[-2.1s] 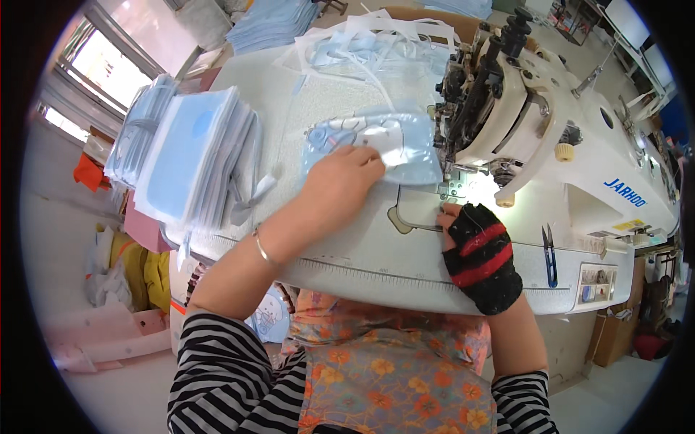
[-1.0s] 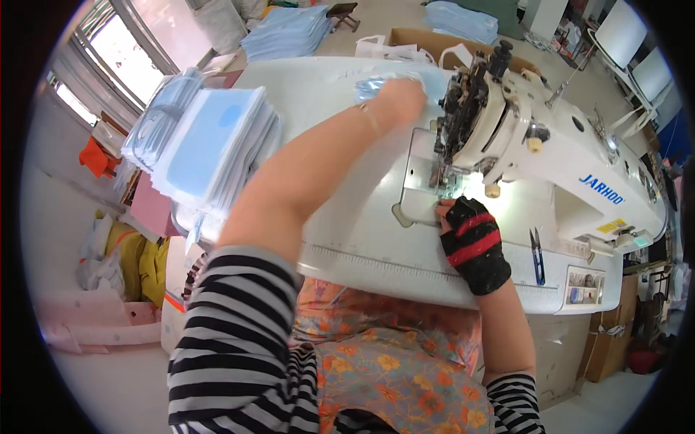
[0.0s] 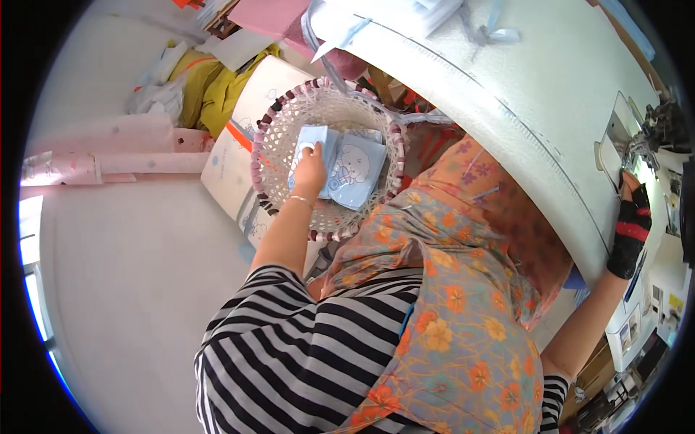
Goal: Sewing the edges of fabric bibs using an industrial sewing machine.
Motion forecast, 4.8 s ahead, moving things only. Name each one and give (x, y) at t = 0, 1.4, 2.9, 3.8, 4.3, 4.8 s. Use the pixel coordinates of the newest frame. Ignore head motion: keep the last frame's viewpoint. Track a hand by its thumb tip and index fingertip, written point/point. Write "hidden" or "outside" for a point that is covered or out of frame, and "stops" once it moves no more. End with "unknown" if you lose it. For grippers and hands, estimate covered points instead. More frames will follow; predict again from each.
light blue bib with cartoon print: (313, 158) (318, 172) stops
plain light blue bib with clear film: hidden outside (554, 170) (547, 167) (547, 168) (551, 173)
left hand: (320, 164)/(319, 145) outside (583, 175)/(595, 168) (593, 154)/(604, 148) (586, 169)/(595, 162) (587, 184)/(599, 175)
right hand: (624, 182)/(621, 170) (614, 188)/(612, 176) (592, 215)/(607, 194) (574, 203)/(582, 181) (574, 204)/(583, 184) (588, 205)/(593, 188)

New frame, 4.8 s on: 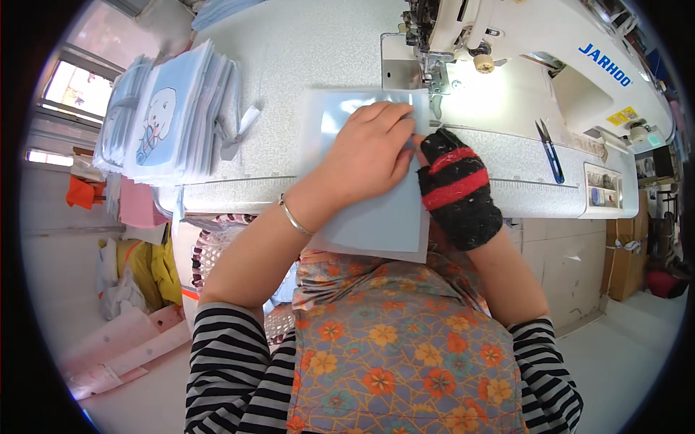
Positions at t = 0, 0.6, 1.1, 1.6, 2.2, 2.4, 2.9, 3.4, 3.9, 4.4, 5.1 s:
plain light blue bib with clear film: (365, 174) (371, 169) (380, 152) (380, 143) (379, 95) (377, 76) (372, 52) (372, 52) (345, 95) (359, 105) (355, 100)
left hand: (407, 146)/(408, 129) (410, 140)/(420, 113) (418, 121)/(423, 95) (407, 128)/(415, 95) (403, 148)/(421, 127) (399, 125)/(417, 109) (395, 95)/(414, 83) (394, 94)/(414, 83) (401, 110)/(411, 87) (424, 123)/(422, 87) (392, 108)/(412, 90)
right hand: (427, 160)/(415, 144) (446, 133)/(436, 122) (449, 126)/(432, 101) (453, 139)/(431, 121) (452, 140)/(431, 118) (452, 138)/(429, 112) (447, 131)/(427, 104) (445, 123)/(430, 102) (443, 114)/(428, 97) (447, 122)/(431, 100) (442, 132)/(423, 106)

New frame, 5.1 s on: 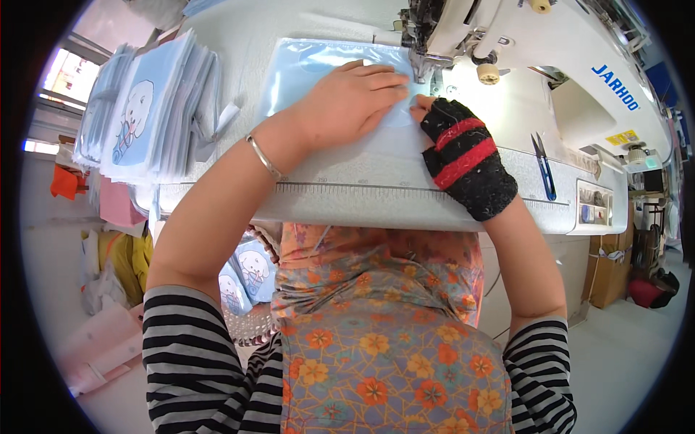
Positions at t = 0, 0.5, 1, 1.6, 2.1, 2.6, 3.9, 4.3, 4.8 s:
plain light blue bib with clear film: (342, 100) (339, 84) (359, 129) (374, 89) (371, 46) (372, 38) (349, 108) (346, 75) (343, 39)
left hand: (381, 110)/(404, 93) (385, 104)/(410, 86) (400, 130)/(406, 99) (404, 143)/(412, 122) (391, 102)/(407, 90) (389, 95)/(407, 84) (412, 144)/(416, 111) (397, 128)/(410, 110) (395, 80)/(398, 68)
right hand: (433, 139)/(415, 111) (421, 138)/(419, 104) (426, 132)/(420, 105) (430, 132)/(423, 115) (426, 134)/(422, 107) (426, 134)/(422, 104) (437, 123)/(424, 97) (435, 136)/(423, 104) (439, 128)/(424, 105)

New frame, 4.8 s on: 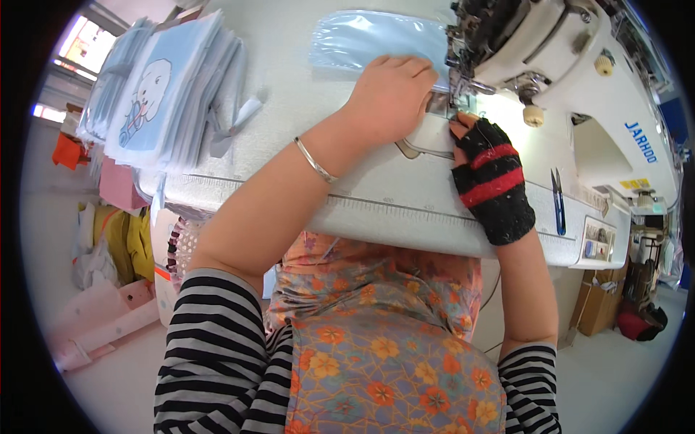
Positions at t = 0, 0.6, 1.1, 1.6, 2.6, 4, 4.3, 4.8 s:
plain light blue bib with clear film: (380, 46) (356, 83) (238, 259) (246, 275) (246, 275) hidden hidden hidden
light blue cartoon bib with clear film: (160, 87) (160, 87) (160, 87) (160, 87) (159, 80) (375, 191) (379, 193) (383, 181)
left hand: (426, 96)/(431, 83) (358, 116)/(363, 105) (251, 273)/(242, 254) (161, 120)/(146, 100) (173, 98)/(168, 92) (423, 172)/(423, 156) (420, 169)/(423, 155) (433, 156)/(448, 129)
right hand: (464, 151)/(453, 126) (466, 150)/(454, 131) (490, 123)/(476, 107) (475, 138)/(465, 123) (473, 145)/(462, 127) (454, 200)/(441, 177) (454, 194)/(448, 171) (468, 158)/(457, 129)

